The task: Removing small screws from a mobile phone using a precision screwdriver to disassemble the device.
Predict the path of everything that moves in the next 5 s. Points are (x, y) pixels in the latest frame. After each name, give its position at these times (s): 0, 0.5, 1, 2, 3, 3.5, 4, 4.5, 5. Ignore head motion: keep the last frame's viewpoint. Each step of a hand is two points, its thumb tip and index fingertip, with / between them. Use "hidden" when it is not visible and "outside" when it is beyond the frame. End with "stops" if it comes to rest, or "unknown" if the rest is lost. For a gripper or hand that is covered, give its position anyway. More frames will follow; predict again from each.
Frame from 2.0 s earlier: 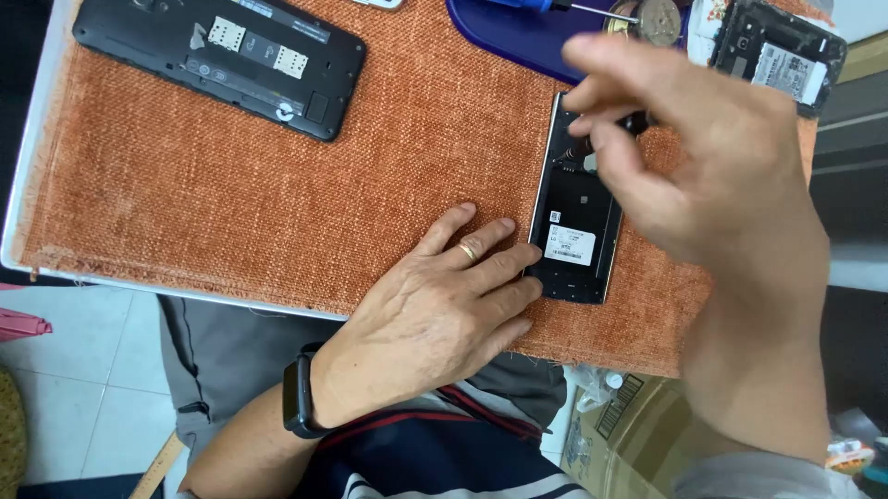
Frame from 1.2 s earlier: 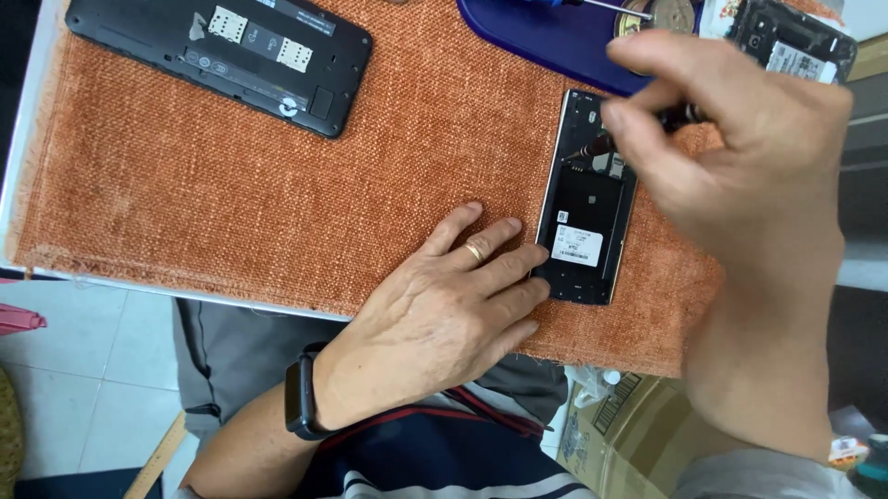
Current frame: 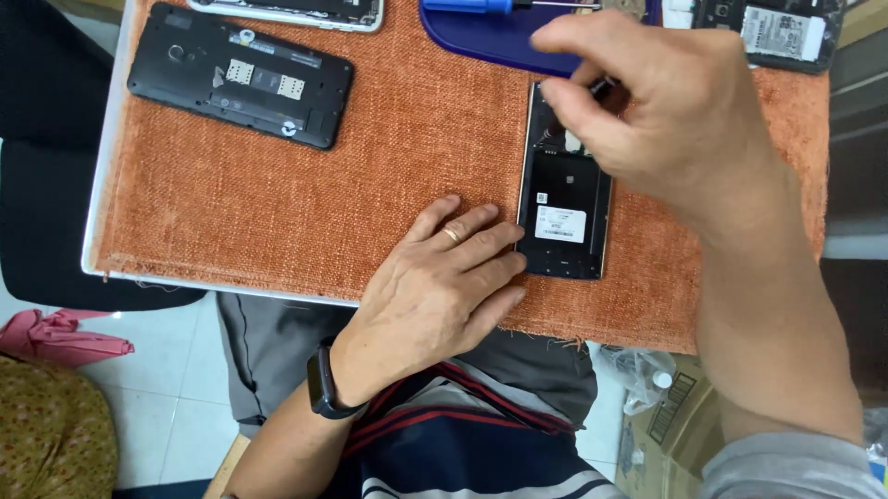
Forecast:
right hand: (555, 72)/(544, 46) (584, 83)/(530, 38) (562, 72)/(551, 44) (560, 67)/(555, 46) (564, 58)/(556, 40) (575, 84)/(534, 48) (565, 64)/(562, 39) (584, 85)/(544, 37) (556, 77)/(557, 43)

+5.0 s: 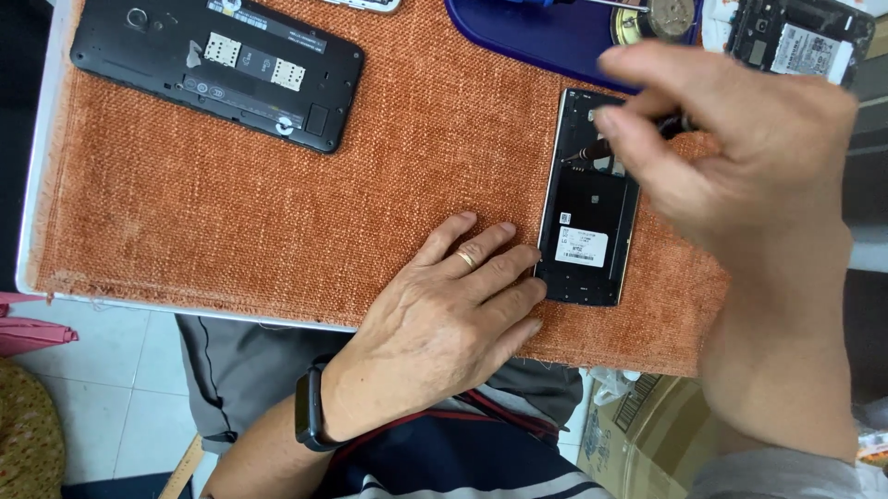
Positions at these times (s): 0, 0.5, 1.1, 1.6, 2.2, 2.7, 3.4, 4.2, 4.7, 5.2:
left hand: (542, 319)/(542, 287) (543, 321)/(542, 289) (541, 321)/(540, 289) (542, 322)/(542, 288) (543, 321)/(542, 289) (541, 327)/(549, 293) (557, 362)/(549, 303) (557, 356)/(536, 309) (550, 345)/(544, 299) (569, 418)/(554, 422)
right hand: (603, 97)/(613, 61) (616, 118)/(599, 50) (619, 97)/(624, 38) (607, 108)/(593, 81) (618, 116)/(595, 71) (612, 88)/(622, 48) (621, 96)/(622, 46) (612, 137)/(594, 61) (619, 84)/(640, 102) (652, 103)/(628, 40)

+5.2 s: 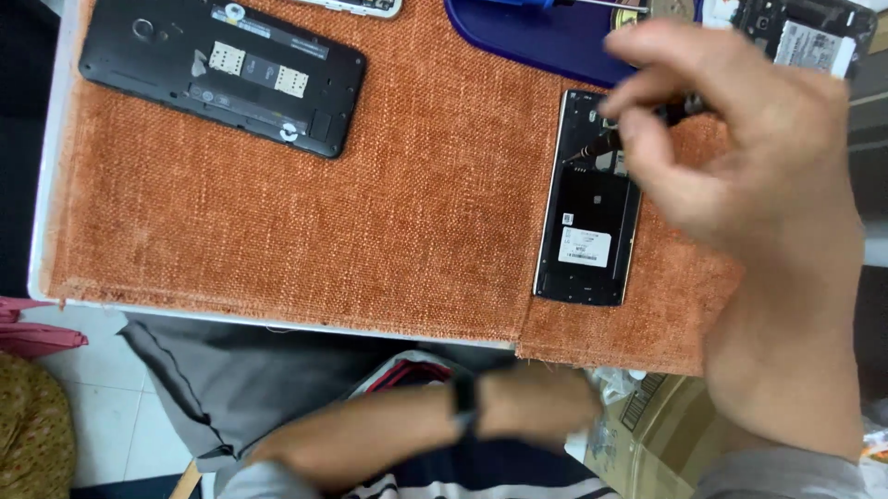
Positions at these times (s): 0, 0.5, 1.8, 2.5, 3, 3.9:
black precision screwdriver: (652, 121) (663, 128) (660, 138) (624, 140) (645, 135) (647, 160)
left hand: (571, 416)/(557, 421) (591, 405)/(577, 408) (576, 397)/(562, 398) (591, 408)/(573, 384) (588, 356)/(570, 354) (587, 348)/(577, 308)
right hand: (644, 102)/(618, 40) (644, 100)/(621, 64) (655, 125)/(619, 73) (614, 124)/(576, 85) (622, 121)/(598, 71) (644, 145)/(592, 114)

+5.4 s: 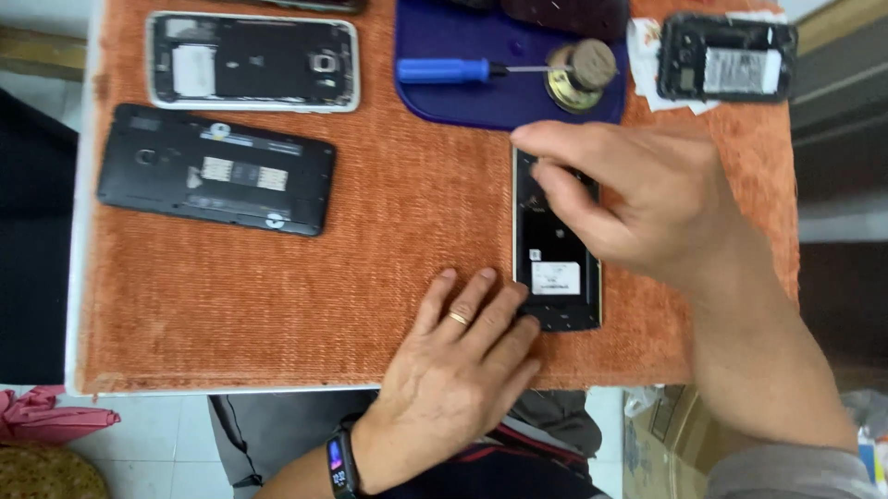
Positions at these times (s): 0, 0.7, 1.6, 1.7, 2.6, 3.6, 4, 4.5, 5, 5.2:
black precision screwdriver: (562, 177) (572, 182) (572, 184) (579, 184) (580, 177) (583, 171) (573, 186) (580, 180) stops
right hand: (550, 151)/(526, 138) (541, 150)/(518, 140) (555, 162)/(524, 135) (537, 157)/(532, 138) (552, 157)/(532, 128) (573, 159)/(535, 116) (563, 176)/(523, 129) (543, 159)/(536, 126) (527, 184)/(551, 95) (516, 211)/(552, 90)

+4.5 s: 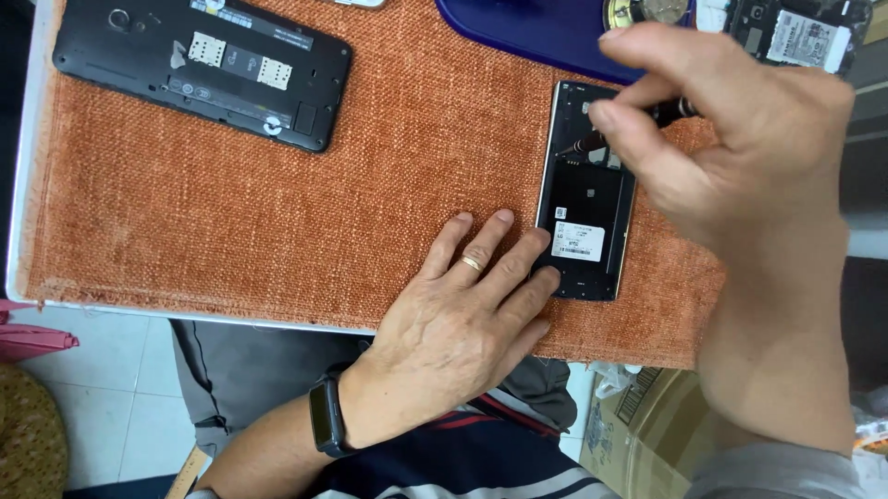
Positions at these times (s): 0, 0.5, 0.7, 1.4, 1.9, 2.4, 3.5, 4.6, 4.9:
right hand: (602, 92)/(609, 45) (576, 122)/(636, 4) (561, 150)/outside (625, 105)/(602, 37) (623, 78)/(635, 17) (617, 106)/(606, 47) (609, 101)/(612, 53) (619, 97)/(616, 56) (608, 102)/(621, 48)

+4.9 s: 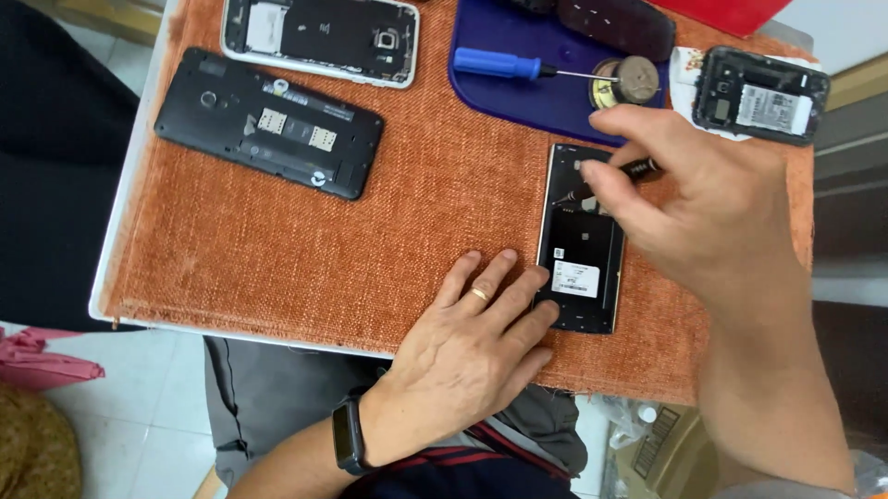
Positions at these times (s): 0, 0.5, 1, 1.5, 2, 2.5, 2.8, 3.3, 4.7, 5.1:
black precision screwdriver: (622, 176) (609, 179) (622, 168) (610, 171) (618, 162) (608, 168) (609, 169) (618, 164) (642, 184) (745, 152)
left hand: (553, 352)/(552, 308) (550, 348)/(551, 305) (553, 344)/(552, 304) (554, 342)/(551, 301) (550, 340)/(551, 299) (553, 341)/(553, 298) (552, 340)/(552, 298) (552, 341)/(552, 299) (544, 241)/(528, 207) (550, 234)/(548, 227)
right hand: (588, 164)/(594, 125) (600, 171)/(578, 128) (588, 146)/(604, 104) (599, 160)/(582, 110) (587, 145)/(598, 95) (593, 162)/(582, 98) (595, 157)/(584, 99) (605, 147)/(598, 93) (613, 167)/(641, 100) (718, 131)/(783, 55)

